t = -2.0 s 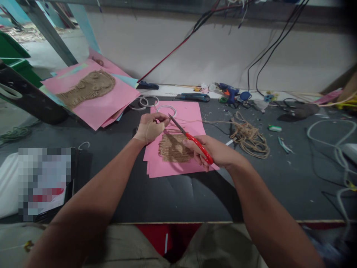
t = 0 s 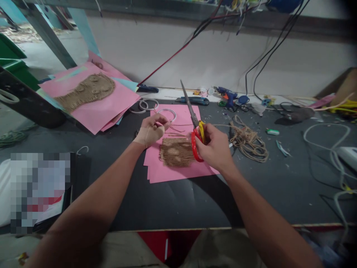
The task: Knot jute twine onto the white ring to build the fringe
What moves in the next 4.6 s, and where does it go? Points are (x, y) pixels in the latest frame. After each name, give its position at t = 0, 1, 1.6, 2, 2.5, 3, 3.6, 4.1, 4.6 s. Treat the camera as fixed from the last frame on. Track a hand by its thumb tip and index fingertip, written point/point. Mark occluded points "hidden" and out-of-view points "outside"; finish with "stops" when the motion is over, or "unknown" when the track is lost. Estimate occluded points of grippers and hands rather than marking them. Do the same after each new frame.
red and yellow handled scissors: (196, 125) (185, 185) (189, 188) stops
jute twine strand: (183, 124) (181, 125) (173, 124) (172, 124) (173, 126) (171, 124) (174, 120) (172, 121) (170, 120)
left hand: (170, 124)/(168, 124) (168, 124)/(168, 123) (170, 126)/(170, 125) (170, 127)/(171, 126) (168, 121)/(167, 119) (166, 119)/(164, 116) (167, 119)/(166, 113) (165, 120)/(167, 119) (167, 116)/(169, 110)
right hand: (190, 135)/(197, 137) (201, 189)/(192, 183) (174, 129)/(173, 124) (175, 126)/(174, 127) (179, 127)/(180, 129) (178, 128)/(175, 130) (183, 118)/(181, 120) (180, 120)/(177, 122) (176, 122)/(173, 124)

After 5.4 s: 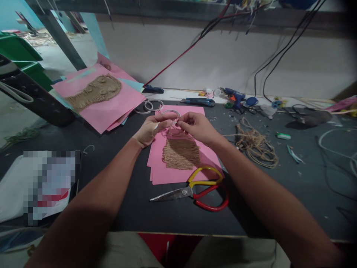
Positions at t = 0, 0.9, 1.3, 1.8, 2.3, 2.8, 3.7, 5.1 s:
right hand: (179, 123)/(179, 124) (176, 121)/(181, 122) (175, 123)/(178, 124) (175, 124)/(179, 124) (179, 123)/(182, 120) (179, 122)/(176, 114) (178, 124)/(172, 116) (180, 120)/(183, 120)

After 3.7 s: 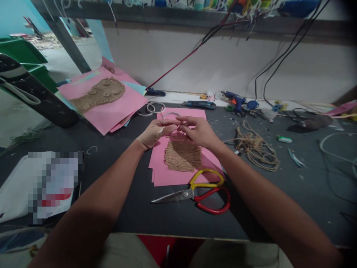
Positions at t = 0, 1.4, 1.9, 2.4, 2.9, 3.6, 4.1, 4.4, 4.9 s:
left hand: (178, 127)/(181, 123) (177, 126)/(182, 119) (179, 129)/(183, 122) (179, 129)/(184, 122) (175, 123)/(180, 117) (138, 101)/(151, 102) (135, 101)/(146, 99) (156, 109)/(158, 109) (177, 127)/(177, 122)
right hand: (180, 126)/(174, 118) (181, 123)/(184, 123) (182, 122)/(184, 123) (183, 123)/(185, 123) (187, 121)/(188, 122) (186, 122)/(190, 125) (187, 122)/(190, 125) (188, 122)/(190, 126) (186, 126)/(187, 130)

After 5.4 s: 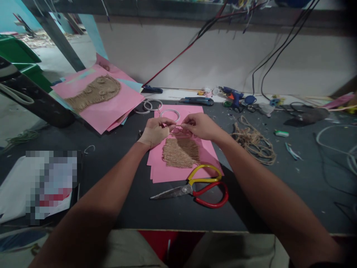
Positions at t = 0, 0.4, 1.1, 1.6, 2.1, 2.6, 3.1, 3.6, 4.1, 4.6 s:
jute twine strand: (178, 126) (178, 126) (178, 127) (179, 126) (179, 127) (178, 126) (177, 127) (178, 127) (180, 127) (192, 125)
right hand: (182, 126)/(182, 128) (184, 126)/(183, 128) (182, 127)/(181, 129) (186, 128)/(184, 127) (184, 127)/(183, 128) (182, 127)/(180, 128) (183, 127)/(180, 128) (184, 129)/(181, 129) (187, 129)/(184, 130) (215, 127)/(217, 128)

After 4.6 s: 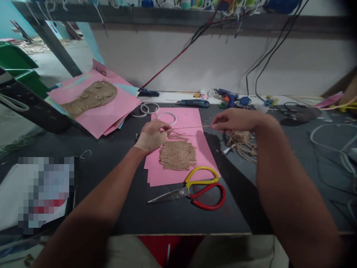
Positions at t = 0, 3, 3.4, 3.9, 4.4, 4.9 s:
red and yellow handled scissors: (189, 192) (188, 191) (190, 191) (198, 182) (196, 141) (197, 147)
jute twine strand: (189, 127) (186, 130) (185, 130) (185, 130) (178, 126) (183, 119)
left hand: (171, 130)/(171, 131) (171, 129)/(170, 130) (169, 128)/(170, 130) (168, 127)/(168, 128) (169, 124)/(168, 127) (168, 120)/(167, 126)
right hand: (211, 129)/(213, 130) (200, 191)/(190, 194) (202, 189)/(190, 184) (213, 197)/(207, 189) (200, 140)/(193, 154) (197, 150)/(200, 160)

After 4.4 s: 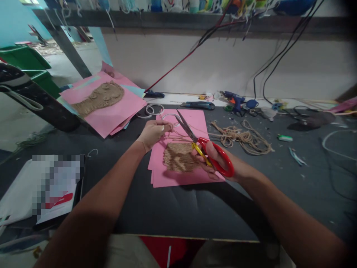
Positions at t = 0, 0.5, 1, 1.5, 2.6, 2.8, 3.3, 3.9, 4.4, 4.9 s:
jute twine strand: (182, 128) (187, 122) (186, 126) (187, 127) (186, 127) (186, 127) (186, 127) (186, 127) stops
right hand: (205, 144)/(197, 157) (202, 154)/(204, 163) (194, 155)/(198, 161) (195, 155)/(197, 161) (191, 159)/(196, 162) (193, 155)/(197, 163) (192, 155)/(195, 164) (192, 157)/(198, 165) (192, 158)/(202, 167) (191, 159)/(203, 170)

